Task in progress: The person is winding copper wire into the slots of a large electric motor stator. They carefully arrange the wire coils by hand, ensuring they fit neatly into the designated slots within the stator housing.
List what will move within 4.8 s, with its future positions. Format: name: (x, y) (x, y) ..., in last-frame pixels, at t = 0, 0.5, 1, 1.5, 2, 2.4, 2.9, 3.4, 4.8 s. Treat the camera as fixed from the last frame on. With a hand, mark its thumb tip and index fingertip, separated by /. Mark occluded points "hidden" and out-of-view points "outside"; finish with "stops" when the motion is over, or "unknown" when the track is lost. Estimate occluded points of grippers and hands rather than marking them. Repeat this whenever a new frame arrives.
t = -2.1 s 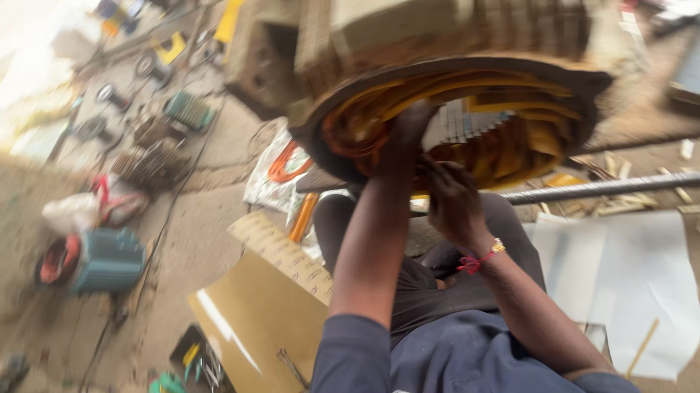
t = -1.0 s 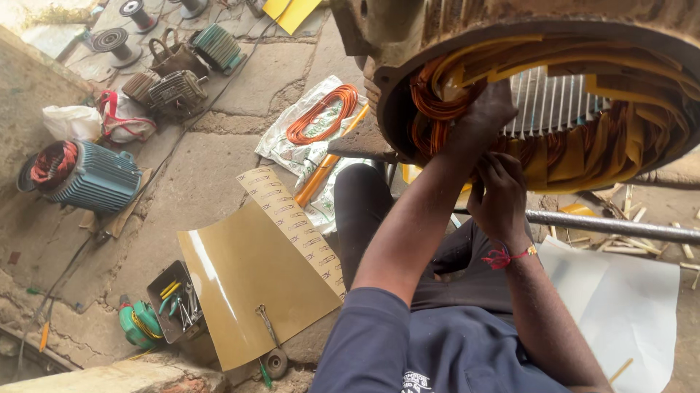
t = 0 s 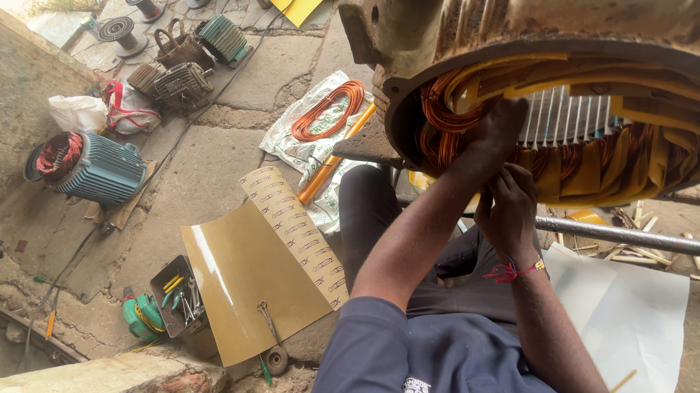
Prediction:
copper wire coil bundle: (446, 126) (445, 123) (462, 138) (455, 137) (452, 141) (458, 137) stops
left hand: (522, 111)/(519, 99) (523, 133)/(514, 116) (467, 170)/(441, 142) (443, 142)/(467, 143) (449, 152)/(457, 157) (450, 148)/(461, 159) (461, 148)/(462, 164) stops
right hand: (487, 186)/(485, 171) (472, 188)/(482, 166) (496, 176)/(495, 152) (494, 178)/(493, 152) (484, 183)/(481, 160) (478, 181)/(477, 161) (479, 186)/(477, 163) stops

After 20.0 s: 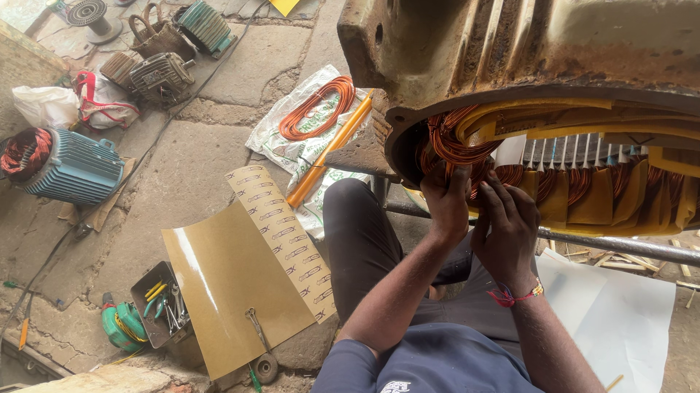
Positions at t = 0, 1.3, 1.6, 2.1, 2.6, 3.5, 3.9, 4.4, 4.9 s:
copper wire coil bundle: (457, 154) (427, 174) (437, 155) (423, 169) (437, 173) (436, 161) (429, 164) (456, 172) (459, 175)
left hand: (466, 164)/(467, 180) (433, 206)/(435, 182) (448, 165)/(435, 150) (447, 174)/(443, 163) (450, 178)/(447, 190) (457, 168)/(454, 173) (448, 174)/(444, 166) (455, 186)/(456, 179) (455, 189)/(465, 189)

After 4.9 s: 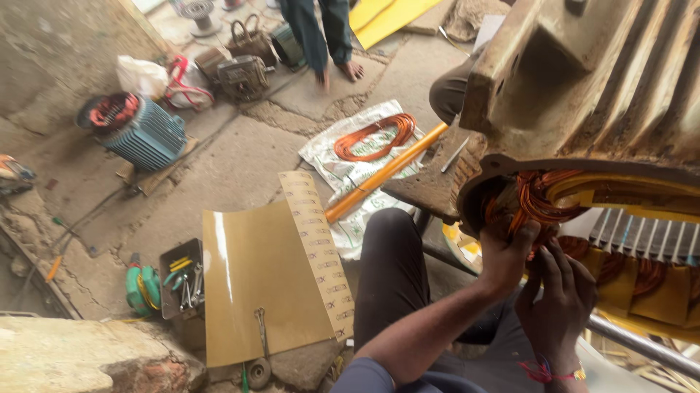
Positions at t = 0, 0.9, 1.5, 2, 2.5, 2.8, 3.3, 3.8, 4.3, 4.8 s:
copper wire coil bundle: (538, 210) (524, 203) (519, 196) (516, 202) (513, 206) (507, 208) (519, 212) (524, 203) (518, 207) (517, 205)
left hand: (532, 222)/(543, 225) (531, 220)/(532, 224) (528, 213)/(529, 218) (528, 213)/(523, 223) (535, 211)/(535, 225) (531, 209)/(524, 233) (531, 211)/(522, 226) (529, 208)/(526, 227) (529, 209)/(528, 233) (538, 216)/(537, 238)
right hand: (538, 267)/(543, 249) (544, 265)/(548, 247) (540, 260)/(546, 240) (547, 268)/(562, 238) (546, 257)/(568, 237) (551, 256)/(566, 238) (591, 251)/(603, 224) (611, 180)/(620, 161) (612, 174)/(624, 158) (608, 180)/(620, 167)

